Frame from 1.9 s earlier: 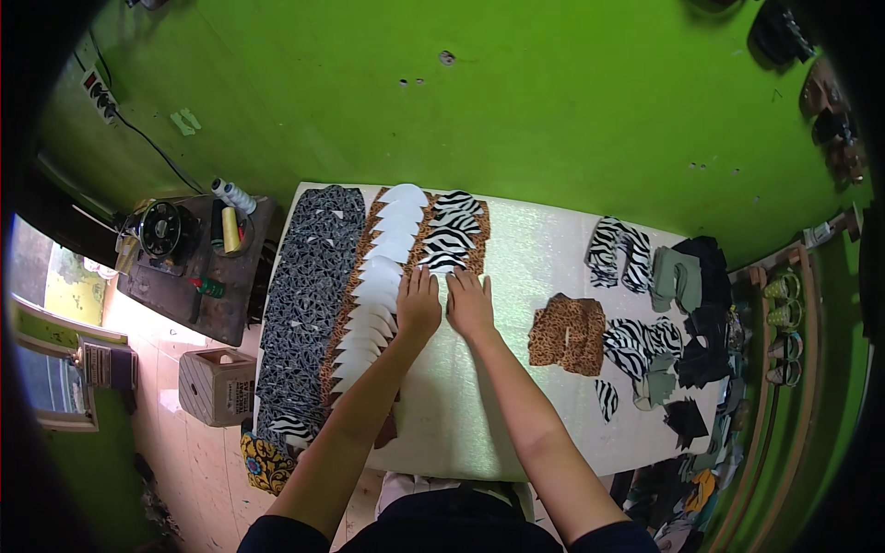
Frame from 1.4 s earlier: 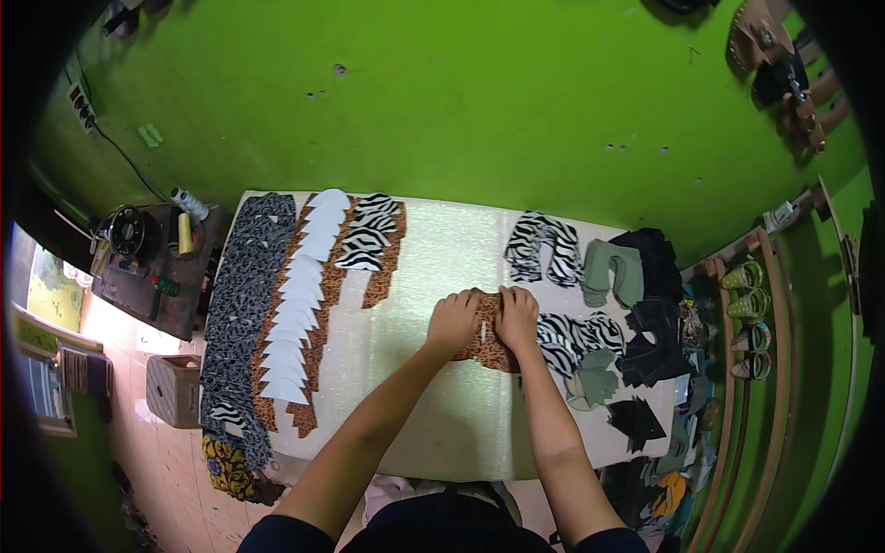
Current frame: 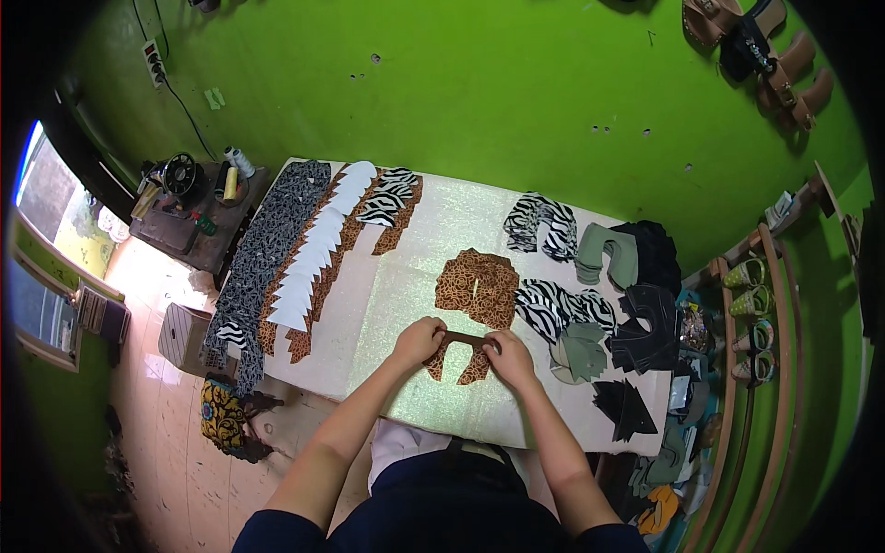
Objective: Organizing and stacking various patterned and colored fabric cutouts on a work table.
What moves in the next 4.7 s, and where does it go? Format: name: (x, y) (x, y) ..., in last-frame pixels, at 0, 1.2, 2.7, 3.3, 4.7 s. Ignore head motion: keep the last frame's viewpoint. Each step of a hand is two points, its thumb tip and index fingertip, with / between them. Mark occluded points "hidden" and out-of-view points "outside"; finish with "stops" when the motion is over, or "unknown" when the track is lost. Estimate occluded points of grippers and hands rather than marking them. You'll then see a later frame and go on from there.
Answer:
leopard-print U-shaped cutout: (463, 344) (485, 340) (485, 340) (478, 347) (472, 358)
zebra-print strip: hidden (500, 364) (466, 336) (456, 337) (460, 339)
left hand: (443, 334)/(442, 329) (485, 354)/(487, 363) (443, 332)/(447, 338) (437, 342)/(427, 346) (438, 343)/(425, 336)
right hand: (485, 349)/(490, 335) (498, 369)/(499, 351) (482, 345)/(485, 340) (472, 348)/(478, 344) (482, 366)/(486, 353)

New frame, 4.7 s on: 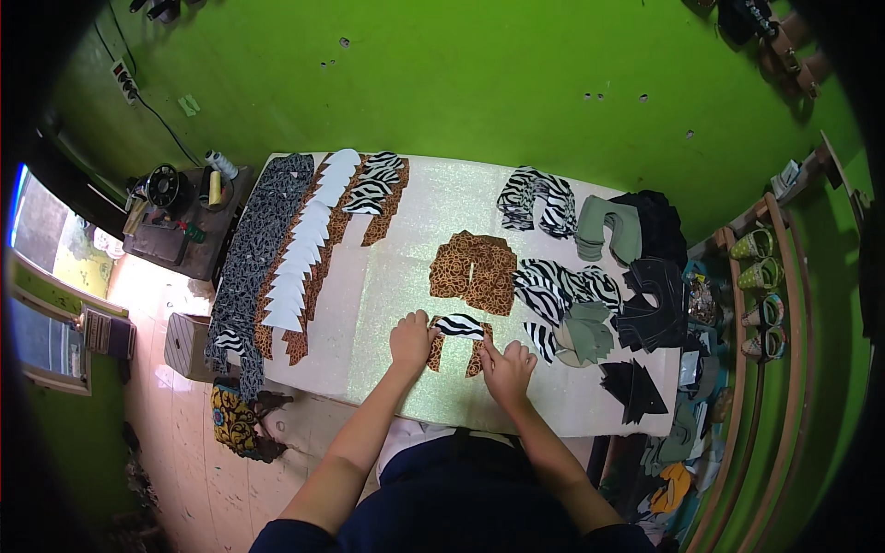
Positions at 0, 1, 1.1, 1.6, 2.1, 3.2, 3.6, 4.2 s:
leopard-print U-shaped cutout: (470, 350) (428, 323) (405, 306) (369, 236) stops
zebra-print strip: (459, 326) (429, 309) (406, 290) (364, 221) (359, 215) stops
leopard-print U-shaped cutout: hidden hidden hidden hidden (475, 262) (479, 261) (474, 253) (461, 280)
left hand: (438, 331)/(423, 324) (410, 317)/(406, 312) (386, 298)/(384, 295) (345, 225)/(344, 218) (357, 238)/(361, 231) (463, 248)/(461, 244) (463, 248)/(462, 243) (448, 266)/(447, 264)
right hand: (484, 353)/(488, 339) (457, 321)/(462, 319) (433, 304)/(438, 301) (390, 233)/(399, 234) (426, 233)/(433, 233) (493, 264)/(497, 255) (482, 261)/(487, 245) (470, 294)/(476, 271)

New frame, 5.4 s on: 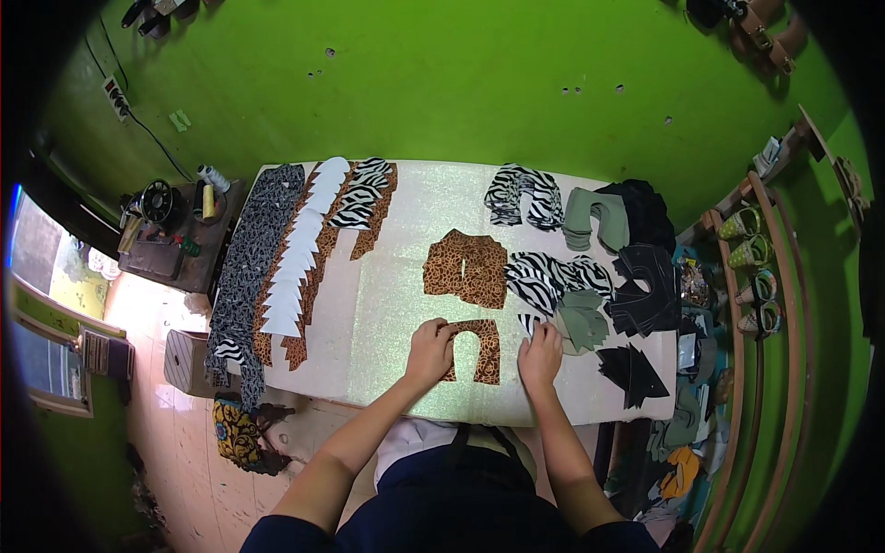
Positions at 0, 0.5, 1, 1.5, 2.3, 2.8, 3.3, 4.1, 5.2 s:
leopard-print U-shaped cutout: (474, 335) (477, 331) (469, 325) (469, 325) (478, 351) (474, 341) (478, 348) (481, 346) (377, 322)
zebra-print strip: (530, 325) (532, 319) (466, 345) (468, 335) (465, 328) (465, 326) (466, 327) (469, 325) (367, 301)
left hand: (449, 341)/(454, 328) (463, 347)/(462, 327) (461, 346)/(464, 350) (450, 343)/(445, 343) (446, 334)/(437, 337) (447, 333)/(438, 328) (445, 337)/(433, 313) (444, 334)/(451, 313) (350, 306)/(347, 304)
right hand: (526, 341)/(538, 323) (531, 323)/(532, 327) (475, 357)/(479, 342) (482, 341)/(485, 334) (479, 331)/(487, 322) (457, 355)/(460, 333) (486, 352)/(488, 337) (483, 331)/(489, 307) (390, 308)/(397, 307)

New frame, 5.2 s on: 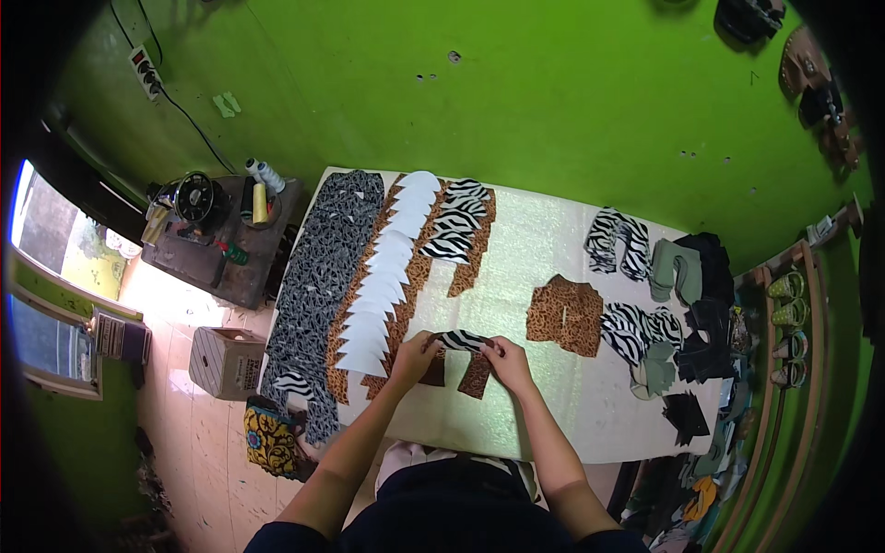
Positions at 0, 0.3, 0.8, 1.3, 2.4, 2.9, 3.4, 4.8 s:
leopard-print U-shaped cutout: (473, 364) (457, 314) (457, 283) stops
zebra-print strip: (460, 340) (447, 292) (443, 260) stops
leopard-print U-shaped cutout: hidden hidden hidden (563, 309) (574, 300) (605, 325) (596, 397) (679, 430)
left hand: (440, 344)/(435, 340) (423, 300)/(418, 293) (420, 267)/(416, 253) (438, 297)/(437, 273) (545, 297)/(546, 282) (560, 313)/(558, 308) (531, 367)/(528, 363) (584, 370)/(568, 356)
right hand: (482, 347)/(487, 345) (471, 299)/(474, 299) (470, 275)/(482, 260) (445, 296)/(456, 274) (569, 305)/(574, 290) (570, 317)/(569, 305) (568, 376)/(565, 365) (578, 384)/(578, 374)

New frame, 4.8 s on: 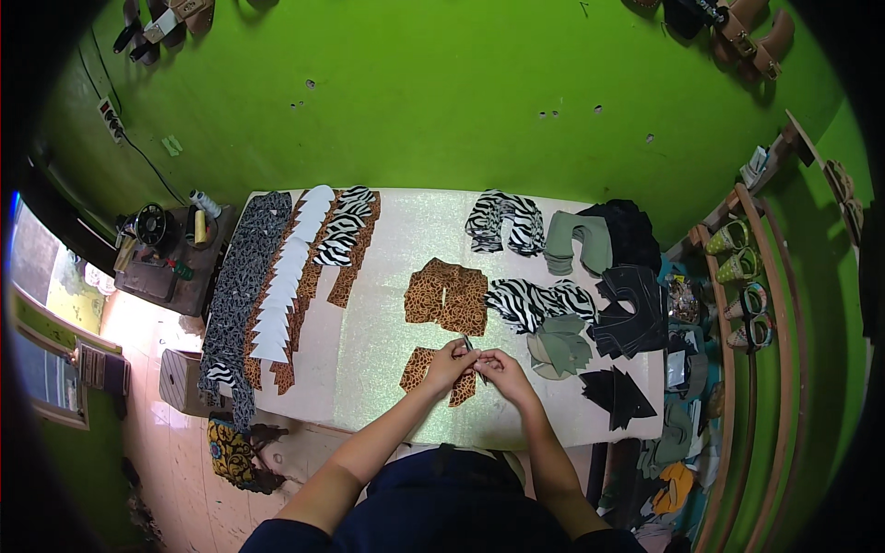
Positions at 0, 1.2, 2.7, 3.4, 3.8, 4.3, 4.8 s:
leopard-print U-shaped cutout: (426, 364) (426, 364) (426, 364) (442, 368) (441, 369) (422, 361) (448, 375)
zebra-print strip: (469, 347) (479, 366) (442, 355) stops
small bunch of zebra-print strips: (469, 344) (492, 347) stops
left hand: (478, 351)/(467, 342) (473, 351)/(472, 343) (422, 359)/(420, 357) (423, 361)/(416, 359) (422, 363)/(412, 348) (420, 364)/(403, 344) (419, 363)/(405, 343)
right hand: (476, 367)/(477, 358) (481, 365)/(479, 357) (460, 359)/(465, 352) (459, 363)/(465, 351) (459, 365)/(464, 354) (435, 391)/(445, 360) (463, 382)/(467, 362)

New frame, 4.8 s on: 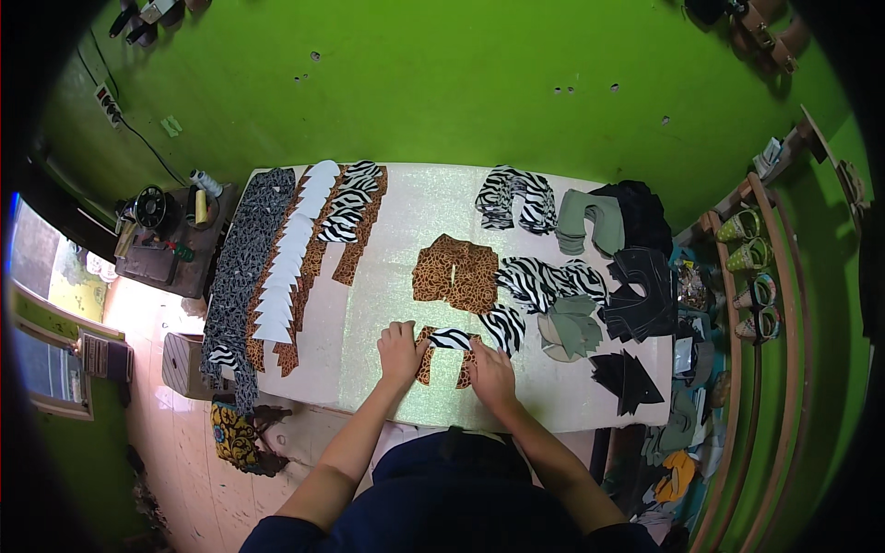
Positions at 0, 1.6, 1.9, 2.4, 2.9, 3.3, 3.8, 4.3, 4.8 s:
leopard-print U-shaped cutout: (460, 357) (331, 272) (336, 259) (347, 264) stops
zebra-print strip: (449, 339) (331, 260) (333, 244) stops
leopard-print U-shaped cutout: hidden hidden hidden (455, 270) (453, 265) (463, 268) (461, 266) (446, 328) (460, 341)
left hand: (426, 343)/(412, 322) (320, 270)/(317, 273) (322, 254)/(319, 251) (338, 286)/(336, 262) (420, 288)/(420, 271) (455, 266)/(448, 242) (449, 268)/(449, 257) (430, 325)/(428, 319) (444, 342)/(441, 326)
right hand: (471, 362)/(475, 342) (367, 275)/(372, 272) (368, 257)/(373, 254) (343, 287)/(354, 264) (466, 274)/(475, 256) (475, 265)/(478, 252) (474, 264)/(476, 257) (464, 334)/(462, 325) (500, 332)/(516, 310)

